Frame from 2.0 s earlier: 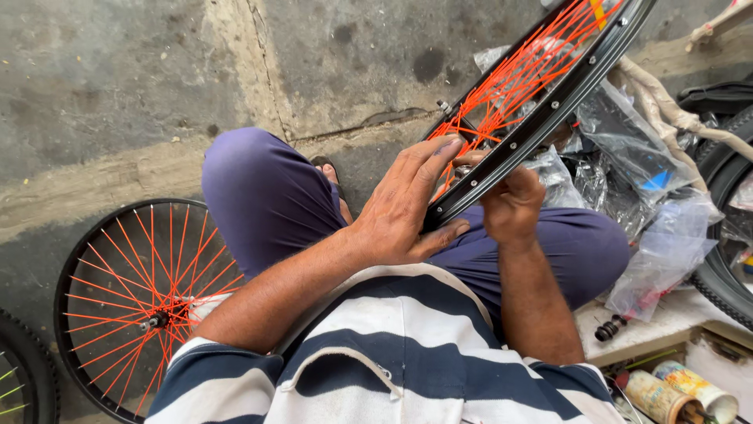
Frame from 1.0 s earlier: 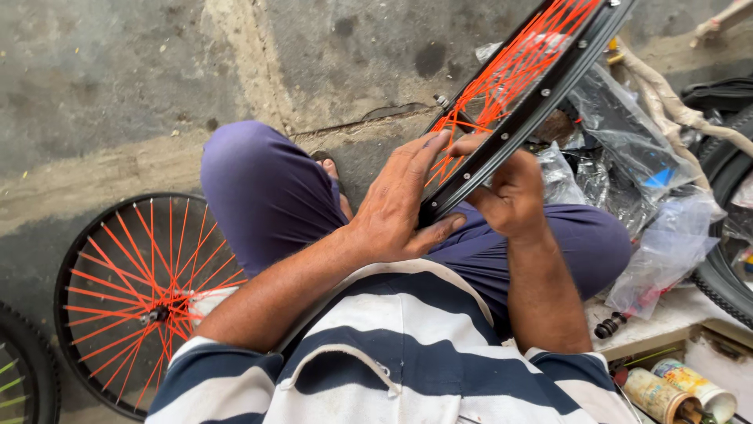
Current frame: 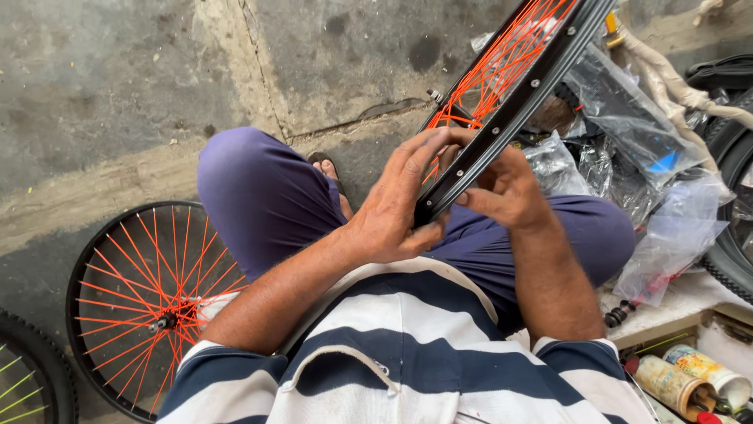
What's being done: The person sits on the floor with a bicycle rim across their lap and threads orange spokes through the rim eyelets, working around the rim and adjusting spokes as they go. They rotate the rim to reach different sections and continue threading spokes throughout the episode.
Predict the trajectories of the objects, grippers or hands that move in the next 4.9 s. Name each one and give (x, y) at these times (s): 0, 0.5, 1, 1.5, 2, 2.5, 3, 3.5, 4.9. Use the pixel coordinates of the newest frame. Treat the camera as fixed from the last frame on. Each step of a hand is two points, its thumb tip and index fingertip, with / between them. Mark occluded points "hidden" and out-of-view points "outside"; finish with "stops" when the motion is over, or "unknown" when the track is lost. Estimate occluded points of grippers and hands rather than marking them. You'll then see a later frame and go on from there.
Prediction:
black bicycle wheel with orange spokes: (499, 108) (490, 106) (490, 105) (485, 104) (496, 109) (494, 111) (500, 114) (494, 106) (485, 89)
small metal spoke wrench: hidden hidden hidden hidden hidden (487, 171) (470, 157) (453, 143) hidden
left hand: (439, 220)/(443, 131) (439, 205)/(451, 108) (443, 201)/(449, 109) (445, 199)/(443, 106) (440, 205)/(454, 115) (438, 210)/(449, 120) (444, 207)/(453, 120) (444, 203)/(447, 113) (441, 169)/(468, 109)
right hand: (456, 198)/(451, 137) (470, 180)/(455, 123) (464, 173)/(465, 117) (489, 163)/(484, 137) (498, 163)/(457, 130) (452, 166)/(469, 138) (445, 152)/(455, 132) (434, 153)/(437, 118) (471, 84)/(454, 83)

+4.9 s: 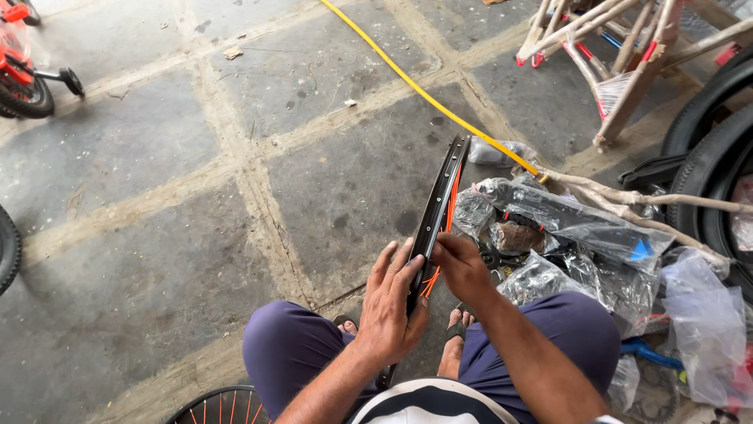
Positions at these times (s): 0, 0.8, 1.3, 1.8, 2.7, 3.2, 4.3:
black bicycle wheel with orange spokes: (432, 241) (436, 239) (437, 247) (430, 247) (433, 245) (454, 247) (446, 250)
small metal spoke wrench: hidden hidden hidden hidden hidden (446, 270) (431, 279)
left hand: (420, 302)/(418, 256) (427, 311)/(417, 271) (426, 314)/(417, 278) (423, 317)/(394, 262) (434, 314)/(396, 240) (454, 330)/(409, 256) (449, 332)/(404, 261)
right hand: (426, 241)/(415, 243) (405, 280)/(405, 268) (406, 285)/(400, 264) (404, 287)/(399, 257) (422, 258)/(435, 237) (433, 270)/(434, 259) (455, 301)/(440, 276)

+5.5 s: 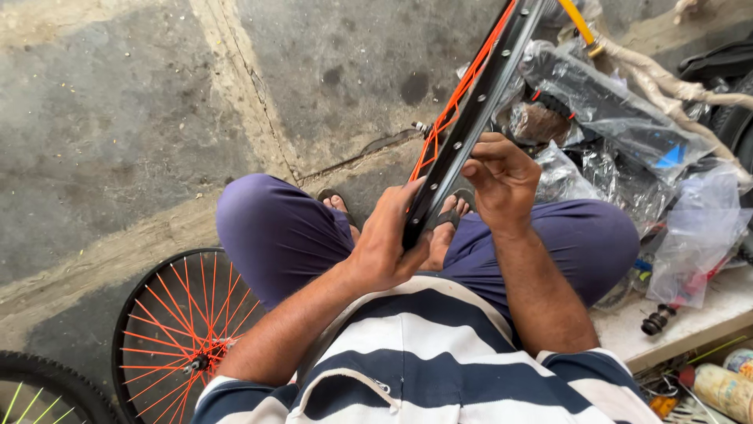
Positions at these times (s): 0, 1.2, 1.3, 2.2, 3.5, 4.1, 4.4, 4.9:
black bicycle wheel with orange spokes: (465, 127) (447, 170) (444, 174) (452, 176) (480, 130) (481, 130) (475, 125) (471, 123)
small metal spoke wrench: hidden hidden (433, 172) hidden (452, 169) (458, 163) stops
left hand: (424, 230)/(420, 177) (450, 231)/(404, 162) (451, 231)/(403, 162) (460, 238)/(412, 162) (463, 233)/(416, 146) (462, 232)/(420, 147) (456, 228)/(411, 144) (460, 228)/(417, 142)
right hand: (467, 166)/(472, 149) (436, 176)/(450, 153) (422, 183)/(428, 156) (452, 186)/(469, 157) (476, 190)/(457, 168) (483, 184)/(483, 168) (449, 164)/(466, 135) (432, 157)/(428, 134)

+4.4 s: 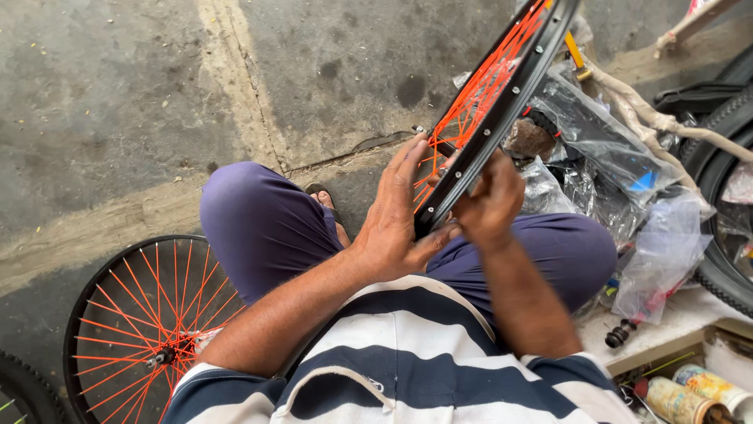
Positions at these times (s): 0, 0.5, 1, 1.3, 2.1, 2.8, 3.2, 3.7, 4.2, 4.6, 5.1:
small metal spoke wrench: (458, 164) (456, 161) (454, 159) (459, 163) (452, 163) (473, 179) (474, 180) (475, 180) (480, 187) (480, 173) (480, 157)
left hand: (452, 230)/(417, 143) (457, 231)/(424, 141) (458, 233)/(426, 144) (460, 237)/(435, 148) (458, 233)/(430, 145) (452, 230)/(420, 142) (450, 231)/(419, 143) (453, 234)/(422, 147) (455, 241)/(422, 153) (459, 236)/(431, 140) (455, 181)/(466, 126)
right hand: (450, 166)/(470, 139) (431, 158)/(430, 135) (437, 158)/(472, 173) (482, 190)/(479, 146) (434, 166)/(438, 151) (435, 171)/(469, 154) (471, 161)/(446, 145) (446, 172)/(452, 159) (447, 181)/(451, 161) (479, 194)/(469, 176) (462, 159)/(473, 139)

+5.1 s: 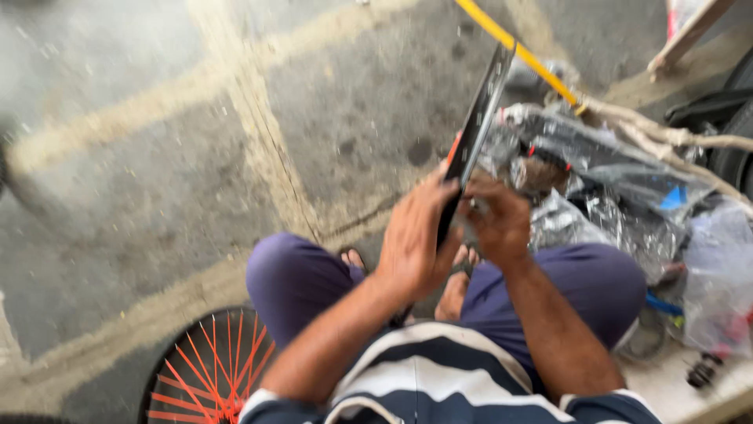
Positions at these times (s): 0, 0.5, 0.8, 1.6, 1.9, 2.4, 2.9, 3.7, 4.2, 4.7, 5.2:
black bicycle wheel with orange spokes: (464, 171) (447, 172) (452, 171) (448, 173) (454, 174) (459, 176) (461, 184) (474, 184) (479, 184) stops
small metal spoke wrench: (476, 205) hidden hidden hidden hidden hidden hidden (460, 211) (459, 217) (464, 213) (481, 225)
left hand: (453, 230)/(449, 183) (443, 237)/(430, 196) (447, 241)/(428, 194) (448, 245)/(405, 182) (452, 247)/(409, 181) (455, 254)/(411, 187) (461, 261)/(419, 193) (474, 272)/(427, 199) (478, 270)/(429, 199) (478, 271)/(428, 197) (481, 278)/(434, 199)
right hand: (460, 209)/(467, 190) (434, 210)/(435, 190) (439, 211)/(441, 179) (435, 223)/(420, 196) (438, 223)/(440, 185) (450, 225)/(431, 188) (465, 225)/(455, 193) (455, 233)/(474, 214) (455, 218)/(452, 197) (452, 216)/(486, 217) (462, 233)/(466, 210)

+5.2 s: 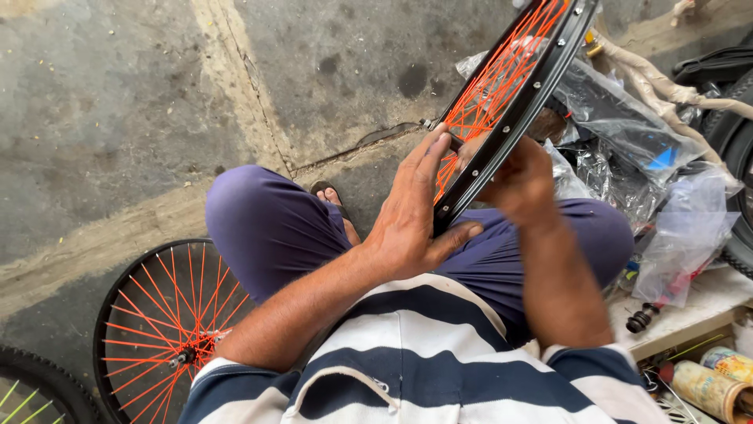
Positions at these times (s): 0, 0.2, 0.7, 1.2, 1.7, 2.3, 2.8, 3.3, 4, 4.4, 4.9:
black bicycle wheel with orange spokes: (494, 124) (491, 125) (483, 120) (480, 125) (476, 130) (467, 134) (476, 132) (483, 133) (462, 132) (459, 122) (469, 120)
small metal spoke wrench: (483, 171) (490, 178) (484, 178) (478, 178) (472, 178) (439, 155) (462, 169) (467, 169) (466, 191) (493, 128) hidden
left hand: (478, 230)/(440, 135) (475, 229)/(439, 135) (466, 222)/(428, 130) (445, 240)/(433, 163) (441, 222)/(451, 150) (417, 164)/(443, 137) (432, 171)/(457, 157) (437, 171)/(462, 148) (445, 100)/(456, 58) (449, 172)/(454, 67) (429, 212)/(427, 126)
right hand: (462, 178)/(469, 151) (454, 170)/(451, 151) (450, 183)/(444, 152) (465, 173)/(472, 132) (470, 184)/(488, 171) (446, 184)/(458, 148) (437, 163)/(465, 142) (435, 169)/(469, 153) (439, 176)/(448, 144) (483, 149)/(506, 127) (491, 124)/(475, 111)

